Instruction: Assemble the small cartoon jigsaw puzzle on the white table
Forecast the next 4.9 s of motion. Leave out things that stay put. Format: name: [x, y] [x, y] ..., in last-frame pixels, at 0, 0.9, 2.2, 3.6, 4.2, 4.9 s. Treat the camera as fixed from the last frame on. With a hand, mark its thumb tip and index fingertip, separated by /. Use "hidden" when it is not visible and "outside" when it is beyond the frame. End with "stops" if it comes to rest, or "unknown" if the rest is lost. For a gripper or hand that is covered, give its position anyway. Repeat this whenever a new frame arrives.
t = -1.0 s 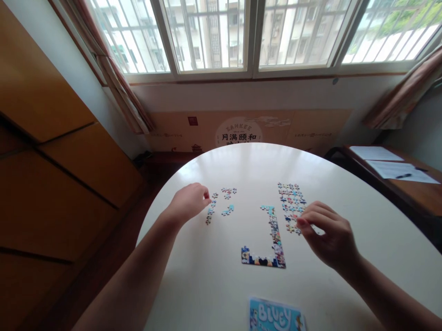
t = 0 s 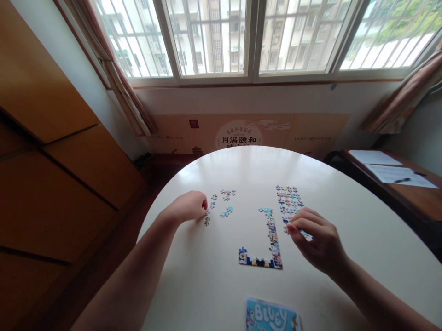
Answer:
light blue edge puzzle piece: [209, 211] [228, 211] [257, 207] stops
left hand: [199, 216]/[204, 215] [224, 216]/[223, 212] [255, 206]/[257, 205] [255, 203]/[257, 202] [221, 195]/[223, 198] [221, 216]/[222, 214]
right hand: [290, 227]/[294, 239] [282, 224]/[285, 234] [271, 215]/[263, 210] [265, 216]/[262, 213] [267, 214]/[262, 202] [267, 216]/[262, 205]

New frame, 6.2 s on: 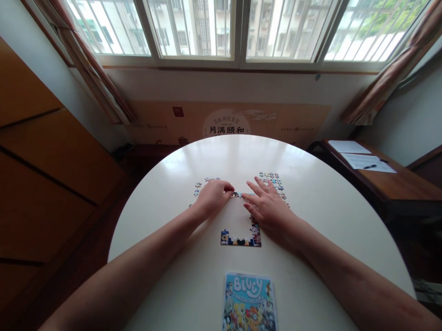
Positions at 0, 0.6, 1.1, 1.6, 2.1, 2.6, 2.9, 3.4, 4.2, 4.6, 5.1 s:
sky blue corner puzzle piece: [212, 196] [212, 196] [212, 196] [212, 196] [212, 196] [212, 196] [211, 195] [225, 195] stops
left hand: [231, 192]/[235, 192] [232, 193]/[236, 194] [234, 192]/[236, 197] [205, 176]/[207, 180] [190, 175]/[195, 177] [208, 196]/[217, 196] [209, 197]/[215, 199] [223, 195]/[226, 196] [225, 192]/[229, 193] stops

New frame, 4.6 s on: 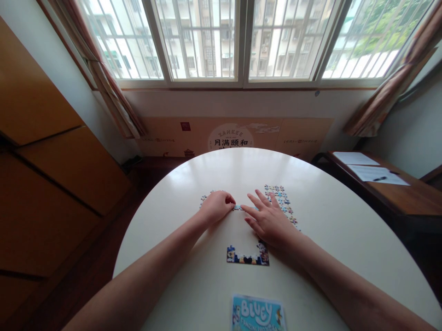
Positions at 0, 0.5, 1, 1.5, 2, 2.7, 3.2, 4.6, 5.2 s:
left hand: [232, 206]/[235, 207] [232, 203]/[235, 207] [198, 177]/[201, 179] [197, 205]/[204, 205] [202, 209]/[205, 207] [205, 214]/[209, 211] [193, 194]/[196, 194] [197, 186]/[202, 186] [198, 196]/[192, 202]
right hand: [247, 217]/[241, 208] [273, 199]/[267, 191] [276, 200]/[269, 192] [269, 218]/[265, 220] [267, 222]/[269, 227] [264, 224]/[267, 230] [263, 224]/[264, 230] stops

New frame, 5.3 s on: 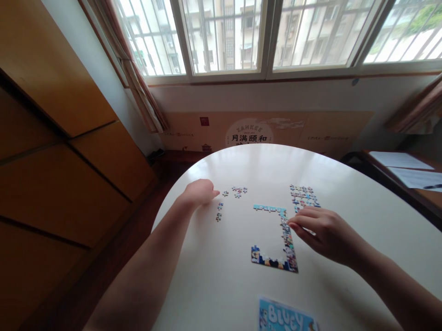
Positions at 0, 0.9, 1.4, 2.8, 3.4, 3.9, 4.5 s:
pinkish multicolored puzzle piece: [240, 190] [240, 190] [240, 190] [240, 187] [274, 213] [273, 212] [232, 188]
left hand: [218, 193]/[210, 199] [222, 190]/[221, 193] [220, 188]/[224, 188] [241, 187]/[240, 187] [272, 211]/[272, 205] [269, 212]/[271, 206] [228, 187]/[230, 186]
right hand: [294, 226]/[291, 231] [294, 225]/[291, 231] [294, 225]/[291, 230] [291, 224]/[291, 231] [281, 221]/[280, 219] [286, 218]/[282, 219] [287, 220]/[284, 224]

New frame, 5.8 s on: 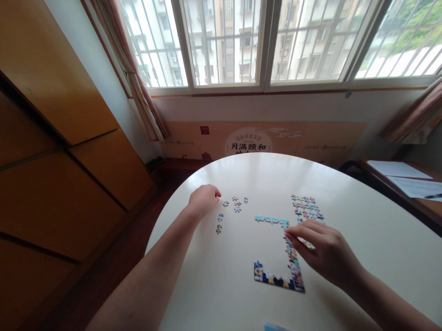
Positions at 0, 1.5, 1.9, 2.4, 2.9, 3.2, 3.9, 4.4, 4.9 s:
blue multicolored puzzle piece: [220, 218] [220, 218] [220, 218] [220, 218] [219, 217] [238, 204] [264, 208] [261, 210] [262, 212]
left hand: [216, 201]/[221, 199] [224, 192]/[228, 191] [214, 206]/[214, 208] [214, 215]/[221, 213] [212, 220]/[218, 219] [236, 210]/[241, 207] [261, 210]/[263, 208] [259, 211]/[260, 209] [258, 212]/[260, 211]
right hand: [291, 236]/[287, 238] [291, 237]/[288, 238] [292, 238]/[288, 238] [292, 238]/[288, 238] [291, 238]/[287, 238] [286, 242]/[283, 244] [271, 217]/[266, 215] [266, 213]/[262, 216] [268, 213]/[265, 215]

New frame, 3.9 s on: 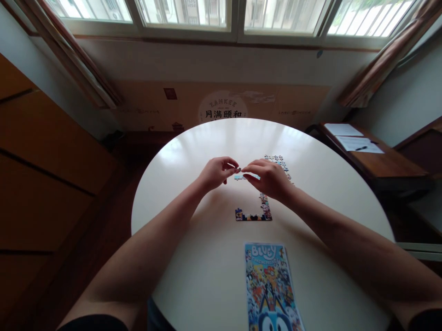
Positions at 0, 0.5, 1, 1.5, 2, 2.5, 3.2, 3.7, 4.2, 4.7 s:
blue multicolored puzzle piece: [239, 169] [236, 172] [238, 173] [236, 181] stops
left hand: [237, 171]/[238, 169] [235, 173]/[236, 171] [235, 173]/[236, 172] [223, 176]/[235, 179] [227, 178]/[236, 182] [231, 178]/[236, 180] [233, 179]/[235, 181] [234, 178]/[235, 180] [227, 180]/[237, 184] [196, 154]/[202, 154]
right hand: [246, 175]/[242, 174] [241, 173]/[238, 176] [243, 172]/[240, 175] [242, 180]/[240, 183] stops

